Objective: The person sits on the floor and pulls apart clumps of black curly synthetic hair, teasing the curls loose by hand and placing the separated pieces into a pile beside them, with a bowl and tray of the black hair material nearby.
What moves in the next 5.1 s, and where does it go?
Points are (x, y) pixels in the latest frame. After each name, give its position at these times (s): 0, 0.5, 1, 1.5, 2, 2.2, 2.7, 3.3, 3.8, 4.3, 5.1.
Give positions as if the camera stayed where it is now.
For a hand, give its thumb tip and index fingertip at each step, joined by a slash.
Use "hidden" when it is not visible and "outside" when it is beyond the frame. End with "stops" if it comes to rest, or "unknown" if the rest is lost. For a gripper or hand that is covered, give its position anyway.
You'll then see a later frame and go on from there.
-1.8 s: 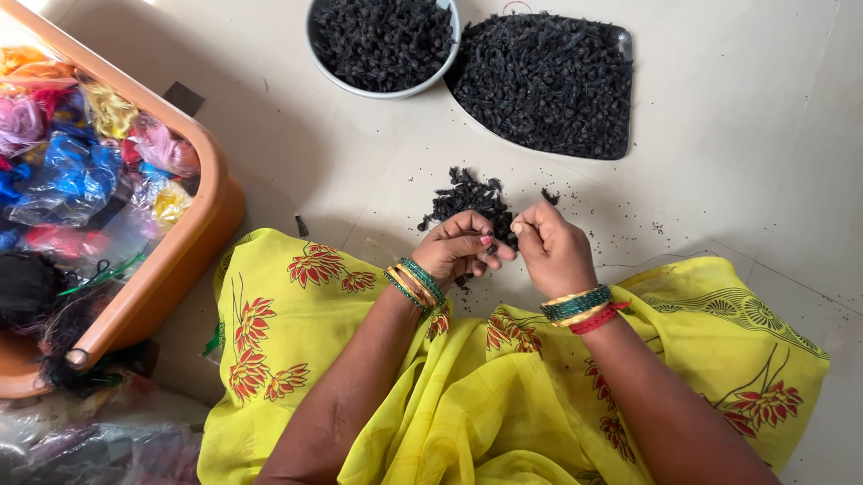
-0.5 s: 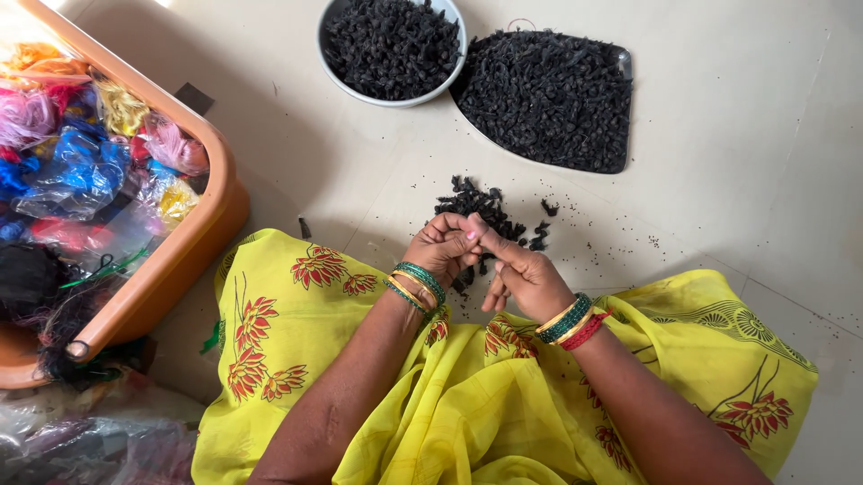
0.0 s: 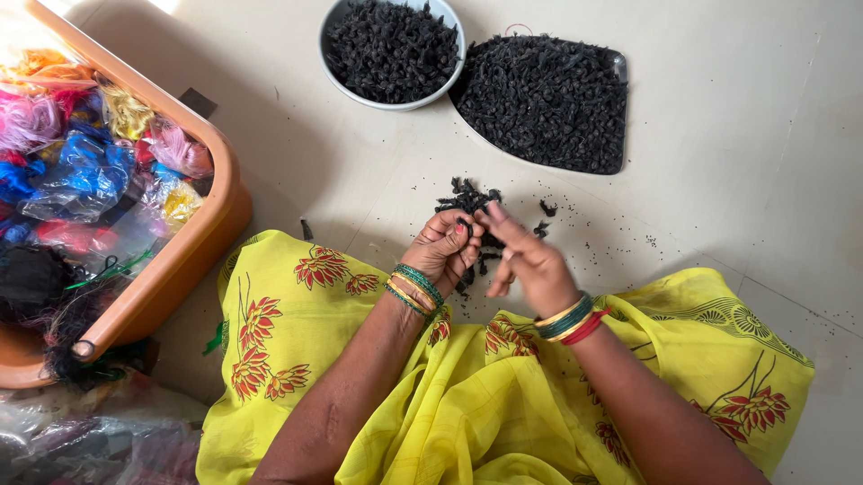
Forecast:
strand of black hair tufts tied with thread: (465, 226) (436, 212) (481, 239) (471, 228) (438, 207) (448, 209) (475, 264) (474, 263) (459, 262) (471, 260) (483, 242)
left hand: (461, 227)/(464, 218) (437, 213)/(437, 204) (475, 234)/(474, 227) (463, 229)/(466, 222) (436, 211)/(440, 206) (442, 211)/(449, 209) (480, 262)/(473, 259) (480, 257)/(473, 256) (464, 256)/(458, 259) (472, 254)/(467, 256) (480, 241)/(486, 245)
right hand: (507, 258)/(490, 217) (563, 258)/(532, 244) (498, 276)/(516, 192) (504, 278)/(473, 232) (636, 218)/(653, 197) (706, 204)/(723, 206) (667, 264)/(659, 235) (553, 251)/(553, 242) (544, 252)/(544, 248) outside (503, 248)/(507, 237)

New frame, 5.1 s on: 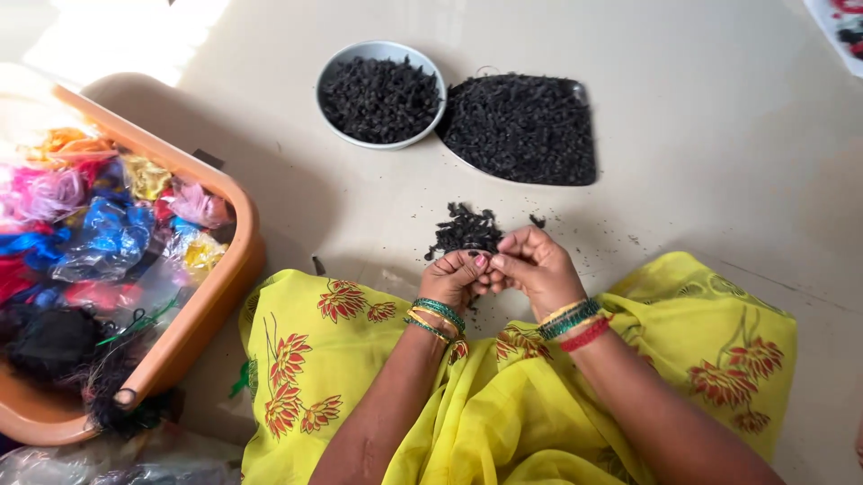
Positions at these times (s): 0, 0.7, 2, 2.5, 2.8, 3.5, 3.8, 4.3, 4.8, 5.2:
strand of black hair tufts tied with thread: (481, 256) (490, 262) (500, 274) (479, 251) (497, 272) (475, 259) (483, 260) (467, 244) (447, 240) (456, 247)
left hand: (479, 256)/(484, 259) (486, 264)/(482, 260) (508, 274)/(506, 271) (478, 250)/(475, 250) (504, 272)/(504, 270) (476, 257)/(468, 252) (484, 263)/(481, 258) (464, 251)/(467, 238) (447, 240)/(445, 234) (454, 248)/(449, 240)
right hand: (500, 258)/(503, 248) (532, 272)/(522, 266) (538, 237)/(534, 240) (510, 288)/(507, 294) (532, 236)/(528, 237) (547, 310)/(544, 322) (503, 291)/(495, 225) (507, 274)/(477, 246) (579, 231)/(596, 179) (533, 277)/(521, 211)

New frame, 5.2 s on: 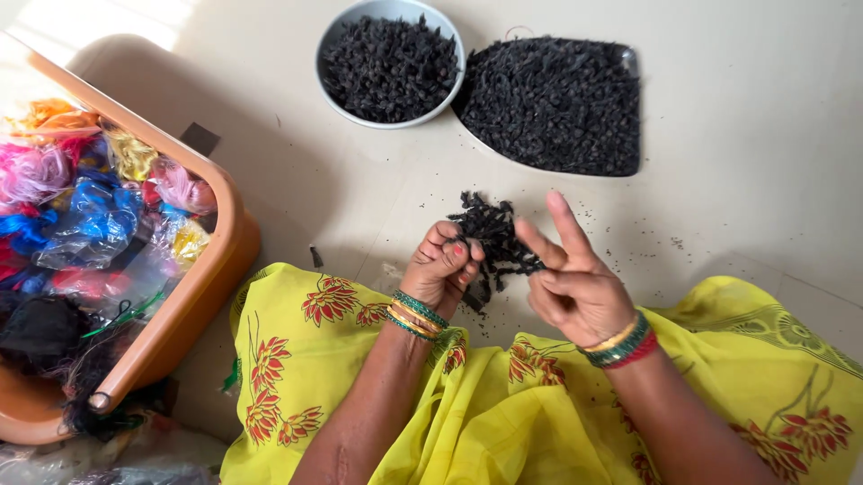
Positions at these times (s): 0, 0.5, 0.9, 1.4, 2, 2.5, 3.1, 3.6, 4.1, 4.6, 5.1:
strand of black hair tufts tied with thread: (461, 244) (482, 256) (466, 245) (468, 252) (482, 272) (484, 258) (488, 257) (487, 256) (498, 265) (493, 252) (501, 268)
left hand: (459, 246)/(453, 236) (479, 257)/(480, 248) (467, 248)/(470, 236) (472, 249)/(472, 248) (492, 269)/(488, 269) (486, 255)/(490, 256) (487, 262)/(487, 256) (489, 258)/(488, 255) (498, 263)/(496, 261) (496, 253)/(491, 248) (507, 271)/(506, 271)
right hand: (547, 287)/(537, 208) (506, 296)/(499, 224) (511, 283)/(477, 264) (671, 247)/(638, 219) (558, 256)/(545, 249) (531, 257)/(533, 249) (507, 263)/(506, 255) (531, 257)/(527, 261) (511, 256)/(507, 258) (503, 297)/(503, 301) (552, 241)/(546, 240)

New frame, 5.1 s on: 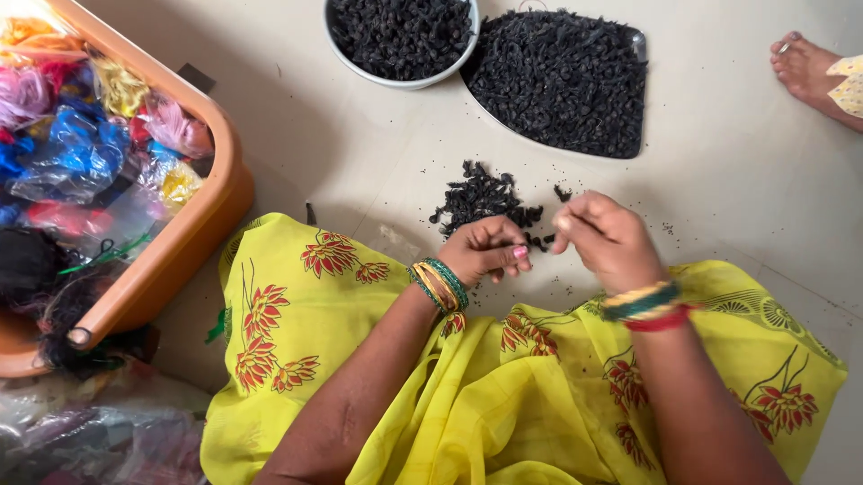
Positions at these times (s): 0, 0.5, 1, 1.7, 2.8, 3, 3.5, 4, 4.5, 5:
strand of black hair tufts tied with thread: (515, 247) (493, 231) (488, 214) (480, 218) (483, 219) (470, 209) (467, 226) (494, 295) (489, 247) (486, 244)
left hand: (521, 250)/(519, 249) (496, 230)/(489, 227) (482, 213)/(484, 205) (476, 216)/(479, 214) (485, 225)/(490, 216) (473, 207)/(477, 204) (479, 227)/(476, 225) (505, 312)/(509, 307) (497, 246)/(496, 244) (490, 239)/(485, 241)
right hand: (569, 224)/(564, 222) (557, 275)/(554, 241) (529, 256)/(499, 229) (559, 294)/(521, 291) (527, 275)/(498, 233) (611, 241)/(612, 212) (690, 236)/(672, 222) (630, 246)/(619, 217) (547, 261)/(546, 254) (554, 258)/(544, 245)

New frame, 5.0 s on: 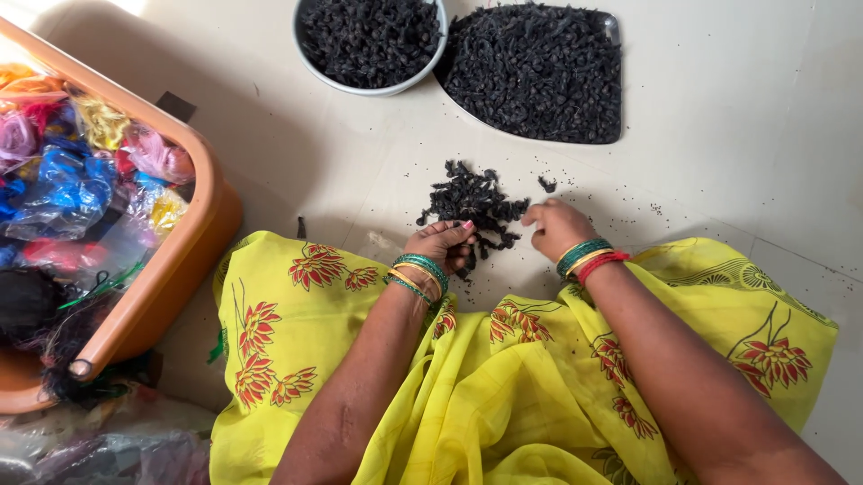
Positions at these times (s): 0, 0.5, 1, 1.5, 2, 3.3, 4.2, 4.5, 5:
strand of black hair tufts tied with thread: (465, 230) (469, 219) (479, 217) (478, 221) (466, 208) (492, 233) (467, 206) (456, 199) (447, 206)
small black hair tuft: (522, 207) (514, 201) (488, 215) hidden hidden hidden hidden hidden hidden
left hand: (469, 225)/(465, 228) (472, 215)/(473, 218) (480, 222)/(482, 219) (482, 224)/(480, 220) (476, 211)/(472, 213) (499, 232)/(498, 234) (467, 211)/(463, 206) (452, 200)/(456, 192) (445, 204)/(447, 199)
right hand: (538, 236)/(526, 225) (531, 211)/(525, 201) (496, 219)/(500, 218) (525, 229)/(520, 232) (512, 227)/(507, 229) (528, 203)/(524, 202) (495, 241)/(479, 186) (503, 235)/(482, 198) (546, 262)/(521, 264)

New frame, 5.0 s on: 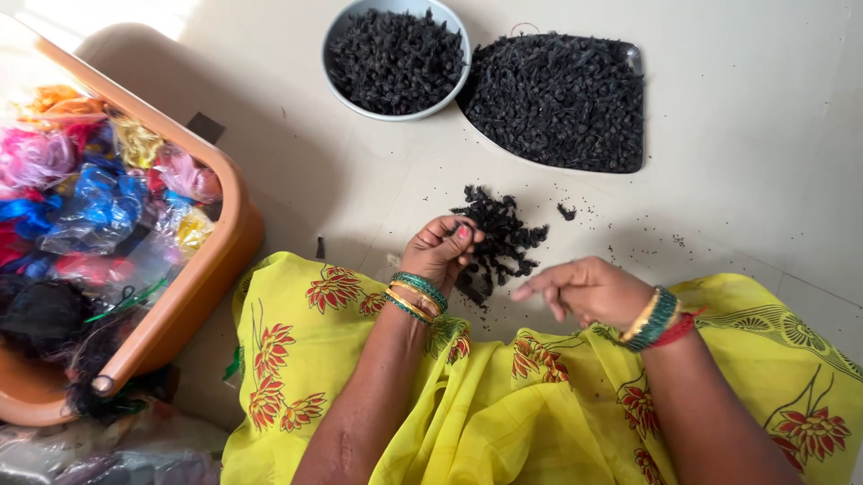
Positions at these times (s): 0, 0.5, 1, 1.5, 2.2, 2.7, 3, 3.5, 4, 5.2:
strand of black hair tufts tied with thread: (467, 230) (475, 242) (489, 246) (474, 230) (486, 297) (485, 258) (483, 258) (485, 255) (481, 248) (472, 241)
small black hair tuft: hidden hidden hidden hidden hidden (524, 276) (534, 248) (501, 251) hidden hidden
left hand: (464, 229)/(467, 224) (481, 243)/(481, 240) (490, 246)/(484, 243) (472, 228)/(478, 223) (501, 308)/(491, 296) (485, 252)/(485, 254) (485, 256)/(485, 258) (493, 258)/(494, 257) (485, 249)/(485, 248) (478, 242)/(477, 237)
right hand: (567, 294)/(542, 297) (599, 247)/(589, 185) (512, 290)/(508, 213) (566, 252)/(556, 223) (657, 260)/(636, 228) (533, 283)/(523, 271) (546, 252)/(533, 244) (511, 256)/(506, 245) (523, 242)/(510, 223) (490, 269)/(488, 274)

